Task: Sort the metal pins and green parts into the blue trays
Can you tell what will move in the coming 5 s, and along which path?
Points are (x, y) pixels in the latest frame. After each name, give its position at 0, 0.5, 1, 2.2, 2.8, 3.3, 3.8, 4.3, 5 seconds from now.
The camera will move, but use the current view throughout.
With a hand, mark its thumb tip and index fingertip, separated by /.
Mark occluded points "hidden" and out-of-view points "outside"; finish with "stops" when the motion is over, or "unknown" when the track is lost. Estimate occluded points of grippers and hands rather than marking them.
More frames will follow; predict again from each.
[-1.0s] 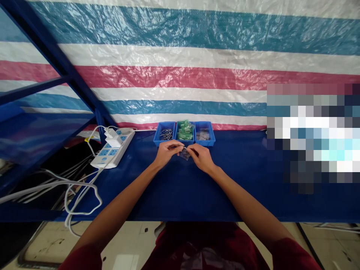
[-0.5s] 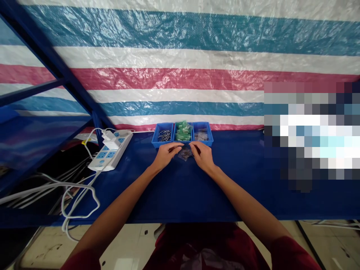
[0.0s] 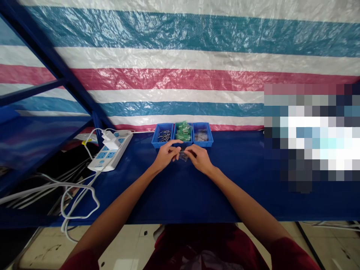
small metal pin: (183, 151) (182, 149) (184, 148) (183, 151) (184, 145) (162, 135) hidden hidden hidden
left hand: (182, 148)/(183, 143) (180, 146)/(178, 153) (182, 149)/(182, 147) (183, 148)/(183, 144) (178, 145)/(178, 146) (161, 136)/(162, 141) (179, 149)/(180, 148) (183, 155)/(183, 153) (182, 155)/(184, 154)
right hand: (186, 151)/(184, 153) (186, 150)/(185, 151) (188, 148)/(186, 151) (186, 151)/(184, 153) (191, 146)/(188, 148) (193, 145)/(189, 147) (195, 153)/(192, 152) (196, 160)/(194, 153) (196, 158)/(192, 155)

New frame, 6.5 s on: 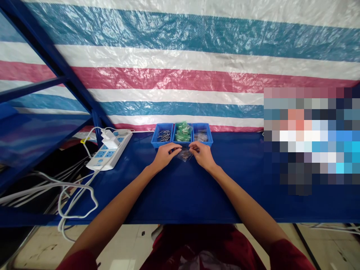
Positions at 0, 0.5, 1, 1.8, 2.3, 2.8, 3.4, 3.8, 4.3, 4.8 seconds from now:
left hand: (181, 150)/(182, 149) (183, 152)/(183, 154) (182, 151)/(182, 153) (182, 150)/(181, 151) (181, 149)/(180, 153) (182, 149)/(182, 150) (182, 151)/(182, 143) (181, 149)/(183, 141) (181, 149)/(180, 151) (181, 149)/(181, 150)

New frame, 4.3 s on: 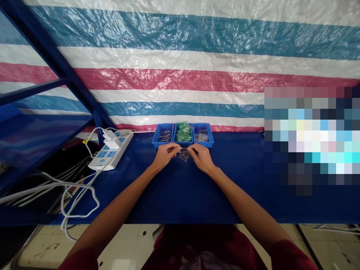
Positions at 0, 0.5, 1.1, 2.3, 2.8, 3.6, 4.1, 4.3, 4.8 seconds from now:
left hand: (181, 148)/(181, 151) (182, 149)/(181, 150) (183, 149)/(184, 148) (181, 149)/(183, 145) (182, 149)/(181, 150) (182, 149)/(183, 148) (179, 146)/(182, 146) stops

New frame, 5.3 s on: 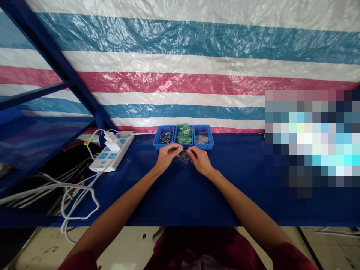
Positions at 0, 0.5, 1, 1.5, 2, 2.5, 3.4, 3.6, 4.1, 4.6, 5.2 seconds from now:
small metal pin: (184, 150) (186, 146) (182, 151) (183, 151) (185, 150) (166, 137) hidden hidden hidden hidden hidden
left hand: (182, 149)/(182, 149) (181, 149)/(184, 145) (180, 148)/(183, 142) (181, 149)/(182, 142) (182, 149)/(183, 150) (164, 139)/(165, 137) (182, 157)/(183, 155) (181, 154)/(183, 151) (181, 154)/(183, 153) (180, 151)/(181, 153) (178, 149)/(178, 155)
right hand: (188, 151)/(186, 154) (190, 150)/(187, 149) (186, 153)/(184, 152) (187, 153)/(185, 156) (187, 152)/(185, 157) (188, 151)/(186, 155) (196, 158)/(195, 157) (194, 155)/(193, 155) (188, 154)/(185, 154) (189, 151)/(186, 151) (188, 152)/(186, 151)

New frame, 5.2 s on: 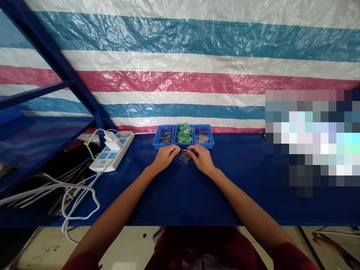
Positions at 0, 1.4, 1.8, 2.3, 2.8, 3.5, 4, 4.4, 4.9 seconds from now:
left hand: (179, 149)/(179, 154) (180, 150)/(184, 149) (179, 148)/(182, 145) (182, 149)/(184, 145) (183, 151)/(185, 150) (182, 150)/(182, 154) stops

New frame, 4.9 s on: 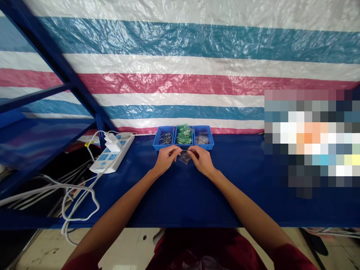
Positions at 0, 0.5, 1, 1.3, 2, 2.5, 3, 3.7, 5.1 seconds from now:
left hand: (181, 149)/(180, 156) (182, 150)/(181, 154) (182, 152)/(182, 150) (178, 146)/(178, 147) (181, 150)/(183, 147) (181, 150)/(184, 146) (183, 151)/(182, 156) (184, 152)/(184, 149) (176, 147)/(177, 145)

